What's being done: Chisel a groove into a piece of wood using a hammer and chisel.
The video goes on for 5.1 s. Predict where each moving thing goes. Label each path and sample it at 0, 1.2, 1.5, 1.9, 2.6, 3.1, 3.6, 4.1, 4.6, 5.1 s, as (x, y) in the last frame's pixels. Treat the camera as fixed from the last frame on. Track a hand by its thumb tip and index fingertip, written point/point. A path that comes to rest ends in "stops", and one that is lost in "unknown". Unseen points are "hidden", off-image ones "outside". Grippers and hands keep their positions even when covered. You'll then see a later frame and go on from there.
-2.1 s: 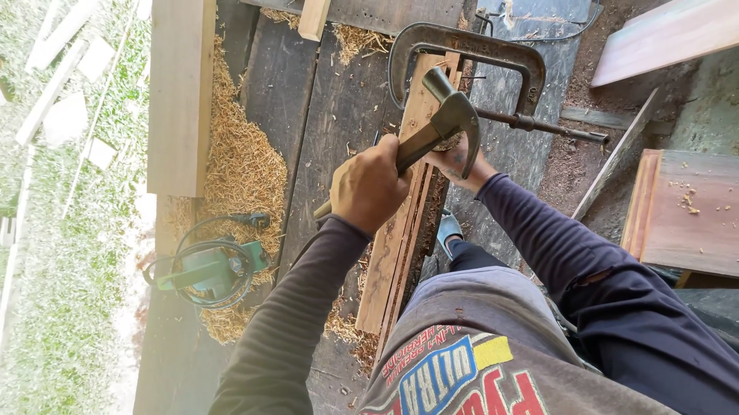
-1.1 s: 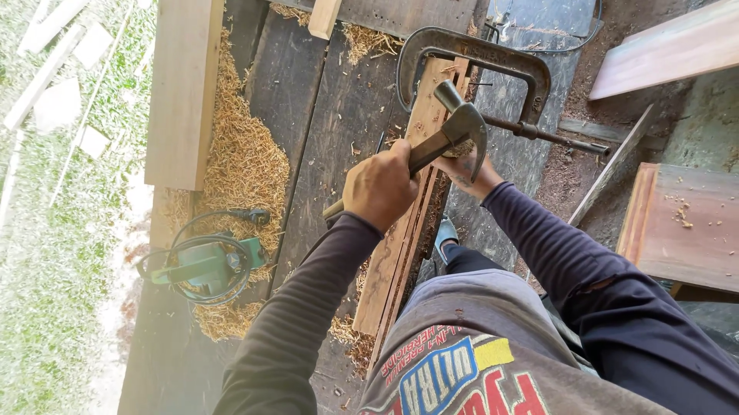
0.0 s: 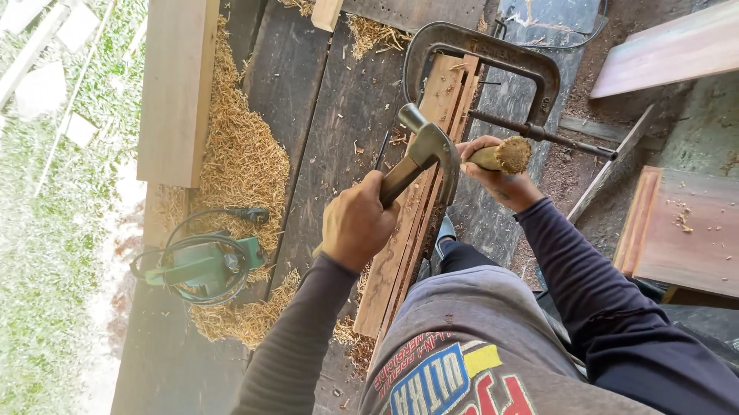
claw hammer: (398, 180) (411, 177) (414, 177) (407, 175) (413, 170) (446, 162) (405, 187) (356, 223) (352, 283) (363, 293)
wooden-handled chisel: (487, 159) (483, 151) (487, 160) (487, 143) (486, 141) (475, 155) (476, 161) (476, 169) (478, 172) (484, 172)
left hand: (395, 199)/(380, 193) (407, 198)/(393, 189) (406, 191)/(395, 186) (404, 195)/(391, 185) (406, 191)/(395, 184) (435, 180)/(424, 171) (400, 209)/(389, 200) (359, 245)/(350, 244) (355, 305)/(348, 305) (363, 315)/(356, 315)
right hand: (465, 170)/(466, 159) (460, 159)/(461, 153) (457, 165)/(456, 150) (464, 153)/(466, 143) (457, 156)/(456, 140) (439, 159)/(443, 156) (451, 168)/(453, 161) (455, 179)/(456, 171) (457, 182)/(458, 173) (464, 180)/(465, 171)

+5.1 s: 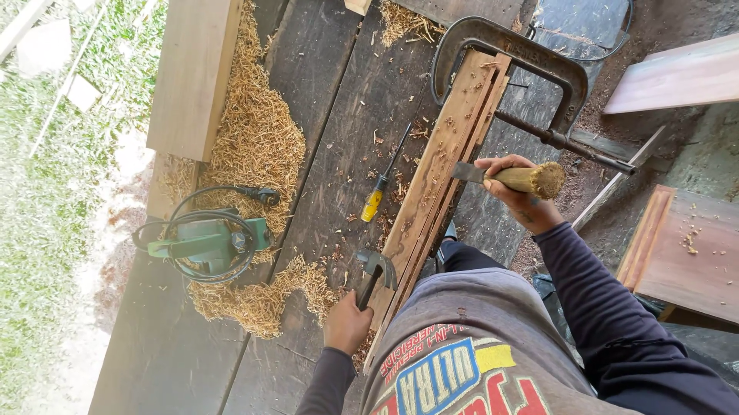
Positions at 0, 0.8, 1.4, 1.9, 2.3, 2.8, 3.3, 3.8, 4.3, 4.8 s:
wooden-handled chisel: (509, 178) (513, 180) (516, 182) (518, 185) (520, 186) (523, 184) (512, 183) stops
right hand: (487, 183)/(490, 175) (494, 186)/(495, 177) (498, 187)/(500, 177) (508, 194)/(510, 180) (513, 196)/(516, 180) (511, 193)/(514, 176) (498, 190)/(500, 176) stops

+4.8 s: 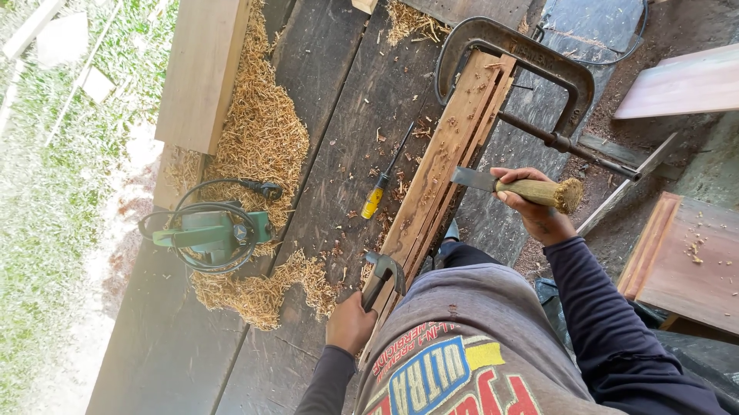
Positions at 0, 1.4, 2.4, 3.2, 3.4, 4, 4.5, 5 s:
claw hammer: (373, 288) (373, 288) (374, 288) (374, 289) (374, 289) (374, 289) (375, 283) (389, 233)
wooden-handled chisel: (516, 188) (516, 190) (516, 190) (516, 191) (517, 192) (517, 190) (502, 179) (480, 165)
left hand: (371, 311)/(361, 308) (372, 312)/(363, 309) (372, 312)/(363, 309) (373, 311)/(363, 309) (373, 312)/(364, 308) (374, 312)/(364, 307) (373, 305)/(364, 301) (387, 253)/(377, 247)
right hand: (503, 194)/(506, 181) (503, 198)/(505, 184) (502, 198)/(505, 183) (503, 198)/(505, 184) (503, 198)/(506, 184) (502, 197)/(505, 183) (478, 187)/(483, 178) (454, 172)/(460, 167)

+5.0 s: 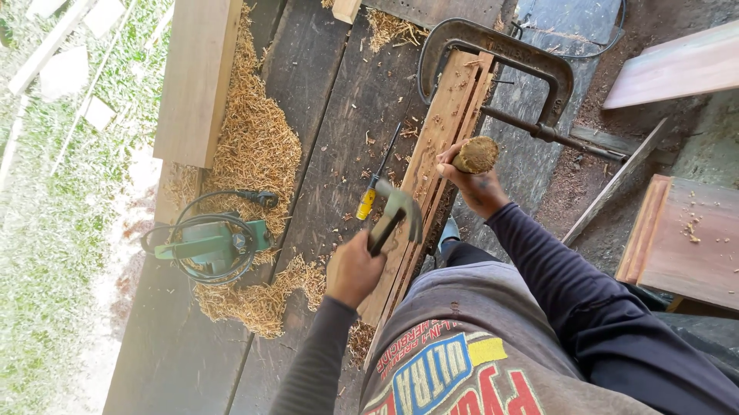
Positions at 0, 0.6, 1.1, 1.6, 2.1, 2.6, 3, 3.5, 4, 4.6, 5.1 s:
claw hammer: (382, 233) (429, 170) (421, 168) (420, 166) (423, 168) (414, 184) (409, 187) (409, 190) (415, 194) (430, 181) (436, 179)
wooden-handled chisel: (465, 160) (462, 161) hidden hidden hidden (481, 164) (487, 169) (482, 169) (482, 172) (472, 165) hidden
left hand: (382, 253)/(371, 248) (419, 183)/(410, 175) (408, 182)/(400, 175) (412, 181)/(400, 175) (418, 184)/(403, 179) (411, 201)/(396, 195) (404, 204)/(391, 197) (406, 208)/(391, 203) (410, 210)/(397, 203) (420, 198)/(411, 189) (430, 194)/(415, 187)
right hand: (441, 169)/(447, 164) (437, 164)/(441, 171) (430, 173)/(435, 146) (427, 171)/(427, 163) (427, 174)/(425, 167) (453, 177)/(452, 167) (466, 184)/(466, 173) (462, 181)/(458, 165) (455, 185)/(451, 160) (451, 179)/(452, 168) (445, 179)/(443, 167)

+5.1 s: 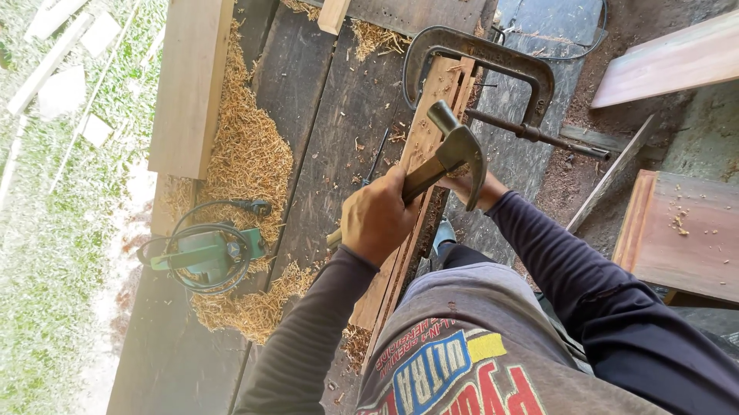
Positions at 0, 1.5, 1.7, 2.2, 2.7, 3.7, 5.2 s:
claw hammer: (420, 180) (412, 175) (414, 173) (407, 187) (377, 209) (380, 218) (385, 228)
wooden-handled chisel: hidden (447, 163) (452, 162) (478, 159) (475, 173) (482, 166) (486, 166)
left hand: (415, 195)/(401, 188) (405, 189)/(395, 186) (404, 188)/(397, 182) (400, 204)/(391, 200) (376, 229)/(367, 221) (384, 240)/(370, 235) (385, 248)/(375, 239)
right hand: (434, 183)/(432, 172) (430, 175)/(433, 147) (432, 175)/(434, 152) (458, 175)/(459, 167) (459, 188)/(461, 179) (465, 181)/(468, 173) (467, 181)/(471, 172)

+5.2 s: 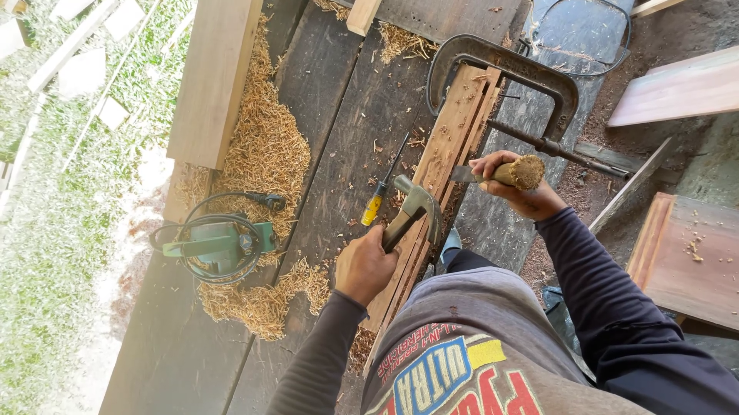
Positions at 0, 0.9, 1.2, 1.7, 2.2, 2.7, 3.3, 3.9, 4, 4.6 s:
claw hammer: (397, 229) (398, 230) (398, 232) (398, 232) (398, 232) (398, 233) (398, 235) (397, 235) (397, 235) (403, 203)
wooden-handled chisel: (503, 174) (501, 172) (501, 170) (502, 170) (504, 171) (503, 169) (501, 169) (500, 168) (498, 166) (472, 154)
left hand: (396, 249)/(386, 240) (397, 250)/(387, 243) (396, 251)/(386, 246) (395, 251)/(386, 246) (396, 252)/(387, 246) (396, 253)/(387, 247) (393, 255)/(386, 248) (392, 256)/(385, 249) (393, 255)/(385, 249) (400, 222)/(390, 214)
right hand: (483, 188)/(488, 179) (482, 186)/(486, 177) (482, 184)/(486, 175) (483, 184)/(488, 175) (485, 185)/(490, 175) (484, 183)/(488, 174) (483, 183)/(487, 173) (482, 183)/(485, 172) (479, 182)/(482, 172) (451, 168)/(454, 162)

